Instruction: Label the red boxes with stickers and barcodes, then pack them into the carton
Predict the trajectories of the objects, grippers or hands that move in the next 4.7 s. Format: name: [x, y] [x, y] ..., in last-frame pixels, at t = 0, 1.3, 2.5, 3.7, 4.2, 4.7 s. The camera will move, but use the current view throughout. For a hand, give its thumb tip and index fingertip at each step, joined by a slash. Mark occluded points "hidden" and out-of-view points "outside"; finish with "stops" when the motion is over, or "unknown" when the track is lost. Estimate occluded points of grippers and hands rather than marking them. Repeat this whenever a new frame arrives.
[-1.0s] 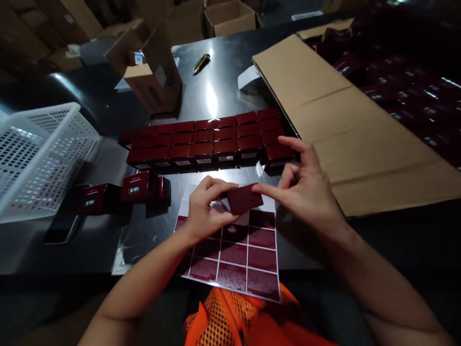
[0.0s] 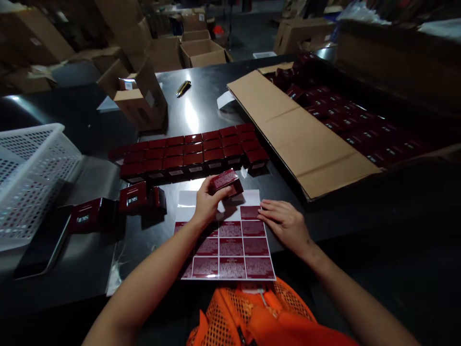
red box: [227, 185] [229, 186] [235, 189] stops
red sticker label: [250, 212] [251, 213] [222, 161] [240, 194] stops
left hand: [230, 187]/[222, 178] [233, 190]/[225, 180] [235, 203]/[231, 178] [233, 203]/[231, 189] stops
right hand: [261, 214]/[255, 212] [259, 211]/[257, 208] [243, 198]/[262, 165] [247, 188]/[260, 163] [247, 189]/[259, 163] [243, 191]/[258, 163]

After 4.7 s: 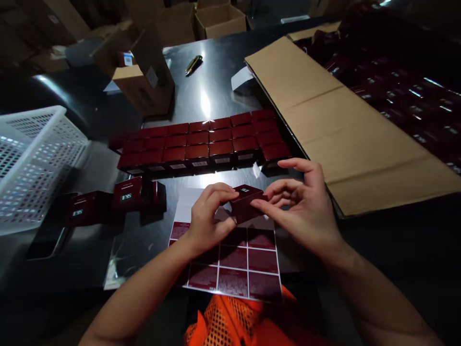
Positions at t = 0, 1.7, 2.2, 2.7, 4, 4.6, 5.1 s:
red box: [244, 203] [249, 162] stops
red box: [132, 194] [132, 194] [132, 194] [132, 194] [132, 194] [133, 194] [180, 191]
sheet of red stickers: [226, 247] [226, 247] [222, 252] [233, 228] [245, 227] stops
red sticker label: hidden [180, 241] [180, 241] [180, 241] [197, 235] [189, 161] [219, 139]
right hand: [252, 201]/[276, 166] [254, 168]/[246, 156] [244, 208]/[242, 195] [254, 234]/[235, 215] [215, 231]/[211, 232] [205, 196]/[205, 179] [208, 223]/[257, 161]

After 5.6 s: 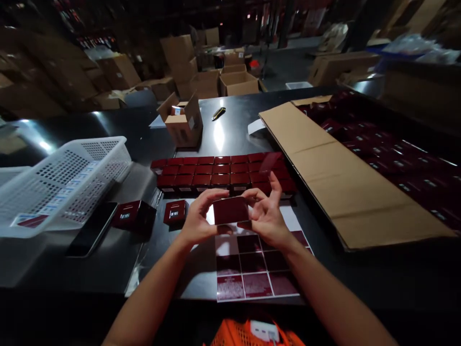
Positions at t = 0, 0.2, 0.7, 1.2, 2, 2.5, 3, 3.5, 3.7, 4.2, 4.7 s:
red sticker label: [271, 162] [261, 163] [248, 209] [255, 204] [256, 173] [237, 216] [236, 217] [237, 218] [236, 217] [232, 203] [235, 204]
left hand: [233, 234]/[227, 195] [234, 227]/[229, 198] [235, 223]/[234, 203] [231, 223]/[230, 197] [237, 226]/[226, 202] [232, 220]/[231, 208] [232, 220]/[232, 209] [232, 220]/[232, 209] [233, 220]/[232, 209] [242, 218]/[230, 204] [245, 217]/[233, 206]
right hand: [237, 221]/[268, 171] [237, 219]/[267, 171] [257, 201]/[263, 198] [261, 195]/[265, 197] [257, 214]/[271, 176] [248, 209]/[253, 209] [245, 209]/[249, 209] [245, 208]/[248, 209] [244, 209]/[249, 210] [263, 221]/[267, 204] [252, 248]/[253, 240]

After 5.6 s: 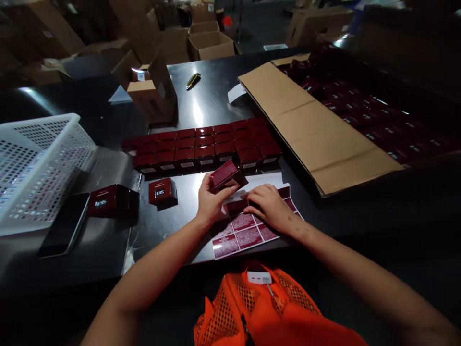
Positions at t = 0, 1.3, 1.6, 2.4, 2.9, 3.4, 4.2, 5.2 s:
red box: [227, 178] [229, 183] [230, 179] [235, 183] [239, 183] [240, 183] [243, 183] [214, 168]
sheet of red stickers: [252, 214] [251, 212] [251, 212] [251, 212] [251, 212] [251, 212] [251, 212] [271, 213]
red sticker label: [224, 173] [228, 185] hidden hidden hidden hidden hidden hidden
red sticker label: [236, 207] [272, 116] [260, 126] [262, 171] [246, 180] [245, 183] [246, 182] hidden
left hand: [237, 186]/[223, 176] [240, 188]/[228, 176] [235, 187]/[229, 174] [236, 193]/[231, 173] [239, 195]/[234, 178] [239, 195]/[236, 178] [242, 196]/[234, 177] [210, 175]/[216, 168]
right hand: [243, 209]/[245, 204] [233, 180]/[265, 132] [226, 193]/[258, 143] [263, 166]/[267, 163] [252, 176]/[255, 175] [250, 177]/[254, 175] [253, 169]/[268, 142] [257, 218]/[248, 189]

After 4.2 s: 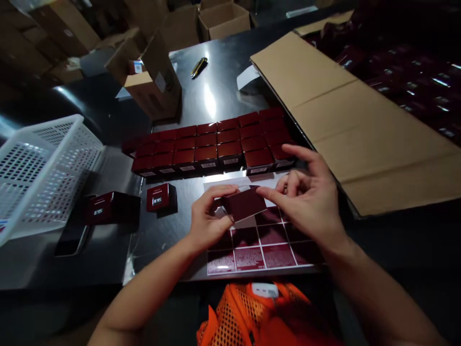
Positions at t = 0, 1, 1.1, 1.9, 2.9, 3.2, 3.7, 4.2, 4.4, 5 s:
red box: [243, 203] [212, 180] [218, 183] [224, 173] [230, 165] stops
sheet of red stickers: [256, 227] [281, 237] [273, 245] [273, 245] [279, 231] [253, 239] [249, 233] stops
red sticker label: [268, 216] [268, 216] [268, 216] [268, 216] [268, 216] [268, 216] [268, 216] [268, 216] [244, 244] [102, 187]
left hand: [243, 215]/[234, 192] [206, 187]/[210, 182] [210, 192]/[211, 190] [225, 186]/[219, 167] [224, 187]/[222, 177] [247, 236]/[250, 206] [242, 250]/[250, 209] [242, 248]/[248, 206] [241, 249]/[247, 205] [242, 245]/[244, 204]
right hand: [258, 184]/[279, 147] [264, 237]/[254, 201] [253, 224]/[253, 176] [224, 188]/[228, 150] [281, 211]/[274, 184] [258, 238]/[256, 206] [262, 233]/[256, 215] [263, 229]/[256, 225] [273, 228]/[270, 231] [160, 210]/[127, 179]

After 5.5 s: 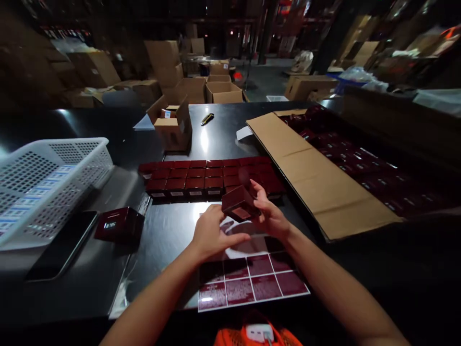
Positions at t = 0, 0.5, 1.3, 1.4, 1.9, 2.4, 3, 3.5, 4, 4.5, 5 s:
red box: [240, 204] [240, 217] [235, 219] [232, 218] [230, 223] [234, 227] [234, 227] [234, 227] [224, 217] [239, 215] [240, 216]
red sticker label: [244, 177] [253, 181] [250, 178] [253, 178] [256, 216] [241, 223] [240, 225] [239, 225] [227, 216] hidden hidden
left hand: [247, 235]/[240, 212] [243, 230]/[238, 207] [241, 227]/[232, 205] [239, 225]/[232, 207] [237, 226]/[232, 211] [237, 227]/[237, 214] [237, 227]/[236, 214] [236, 228]/[235, 213] [237, 223]/[224, 208] [240, 217]/[240, 215] [243, 220]/[242, 220]
right hand: [251, 200]/[248, 180] [261, 207]/[260, 183] [251, 224]/[256, 186] [253, 217]/[264, 183] [258, 207]/[261, 209] [246, 215]/[250, 219] [246, 216]/[248, 219] [245, 216]/[247, 218] [261, 200]/[274, 176] [281, 245]/[275, 230] [282, 242]/[278, 234]

